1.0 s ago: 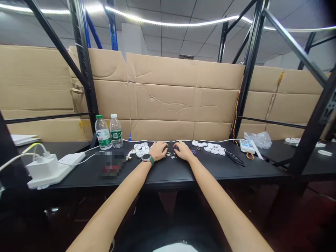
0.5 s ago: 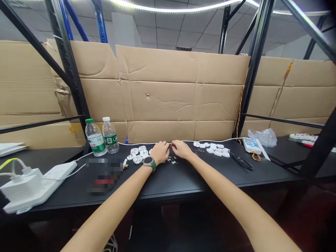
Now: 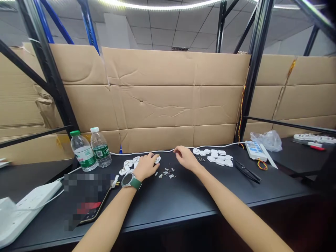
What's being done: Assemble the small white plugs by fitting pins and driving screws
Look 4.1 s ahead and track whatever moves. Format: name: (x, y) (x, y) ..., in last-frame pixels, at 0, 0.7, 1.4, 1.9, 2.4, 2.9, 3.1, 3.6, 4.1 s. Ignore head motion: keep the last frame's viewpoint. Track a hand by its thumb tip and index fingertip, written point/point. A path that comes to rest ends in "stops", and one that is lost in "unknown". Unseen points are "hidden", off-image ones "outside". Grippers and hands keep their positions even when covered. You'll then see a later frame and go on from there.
small red and purple screwdriver: hidden (190, 162) (187, 161) (181, 154) (181, 154) (179, 157) (179, 154) (173, 161) (174, 169)
small white plug: (158, 160) (158, 162) (162, 165) (164, 163) (161, 161) (158, 162) (157, 159) (159, 159) (160, 157)
left hand: (159, 164)/(160, 156) (155, 165)/(158, 163) (162, 167)/(164, 163) (166, 166)/(166, 161) (163, 164)/(163, 159) (160, 164)/(163, 157) (160, 161)/(161, 155) (162, 160)/(164, 157) (165, 159)/(165, 152)
right hand: (178, 154)/(175, 154) (196, 163)/(197, 161) (191, 163)/(193, 163) (185, 158)/(183, 157) (180, 155)/(184, 162) (179, 160)/(179, 156) (179, 159)/(178, 156) (176, 161)/(173, 163) (175, 173)/(171, 170)

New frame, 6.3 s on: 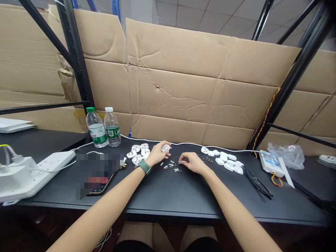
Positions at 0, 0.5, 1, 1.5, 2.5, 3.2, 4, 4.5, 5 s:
small red and purple screwdriver: (183, 160) (184, 155) (187, 153) hidden hidden hidden hidden hidden hidden
small white plug: (166, 148) (170, 151) (174, 154) (175, 157) (176, 156) stops
small metal plug pin: (178, 163) (177, 155) (179, 152) hidden hidden hidden hidden hidden hidden
left hand: (170, 152)/(171, 146) (176, 155)/(177, 149) (181, 157)/(182, 151) stops
right hand: (181, 162)/(179, 163) (178, 156)/(180, 154) stops

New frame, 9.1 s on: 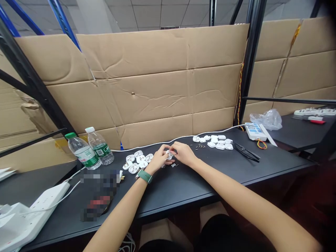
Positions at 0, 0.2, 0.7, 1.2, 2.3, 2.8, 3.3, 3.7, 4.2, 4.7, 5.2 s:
small red and purple screwdriver: hidden hidden hidden hidden (176, 139) (174, 142) (174, 142) (174, 143) (173, 145) (174, 143) (172, 146)
small white plug: (169, 155) (169, 154) (169, 153) (169, 153) (161, 149) (161, 149) (160, 150) (160, 150) (159, 150) (157, 148) (155, 147)
left hand: (172, 154)/(172, 150) (171, 154)/(172, 149) (170, 155)/(174, 148) (172, 155)/(175, 148) (165, 146)/(165, 145) (164, 147)/(165, 145) (165, 146)/(164, 145) (164, 147)/(164, 146) (163, 147)/(164, 146) (161, 146)/(163, 145) (159, 145)/(160, 143)
right hand: (172, 151)/(171, 152) (171, 150)/(172, 152) (172, 150)/(172, 150) (172, 150)/(172, 151) (179, 139)/(178, 139) (176, 141)/(176, 144) (176, 141)/(177, 144) (175, 142)/(175, 144) (174, 145)/(173, 146) (174, 143)/(174, 142) (172, 146)/(174, 146)

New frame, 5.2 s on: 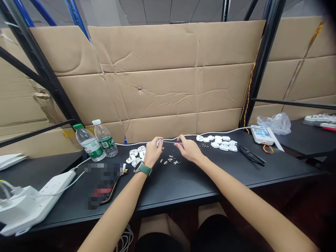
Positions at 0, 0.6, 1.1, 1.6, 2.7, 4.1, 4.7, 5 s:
right hand: (176, 143)/(177, 143) (179, 141)/(181, 150) (179, 141)/(178, 144) (177, 142)/(177, 147) stops

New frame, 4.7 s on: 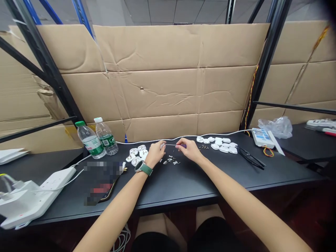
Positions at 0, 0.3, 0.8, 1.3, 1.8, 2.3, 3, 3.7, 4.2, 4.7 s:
small red and purple screwdriver: (176, 146) (176, 145) (178, 146) (177, 145) (178, 145) (177, 144) (175, 145) (184, 143) (187, 141) (170, 152)
small white plug: (163, 146) (163, 146) (164, 146) (163, 145) (163, 146) (163, 145) (170, 149) (181, 147) (183, 148) (184, 146)
small white plug: hidden hidden hidden hidden hidden hidden hidden (153, 153) (157, 152) (160, 147)
left hand: (165, 145)/(167, 143) (166, 145)/(168, 142) (167, 145)/(169, 143) (166, 144)/(167, 142) (165, 145)/(167, 142) (166, 145)/(167, 143) (173, 148)/(173, 143) (153, 149)/(153, 150) (159, 153)/(158, 153) (162, 147)/(161, 148)
right hand: (176, 146)/(178, 146) (177, 143)/(176, 148) (179, 141)/(178, 149) (177, 143)/(179, 147) (177, 143)/(179, 147) (178, 142)/(178, 147) (175, 149)/(176, 149) (182, 147)/(186, 152) (184, 143)/(187, 144) (173, 154)/(170, 155)

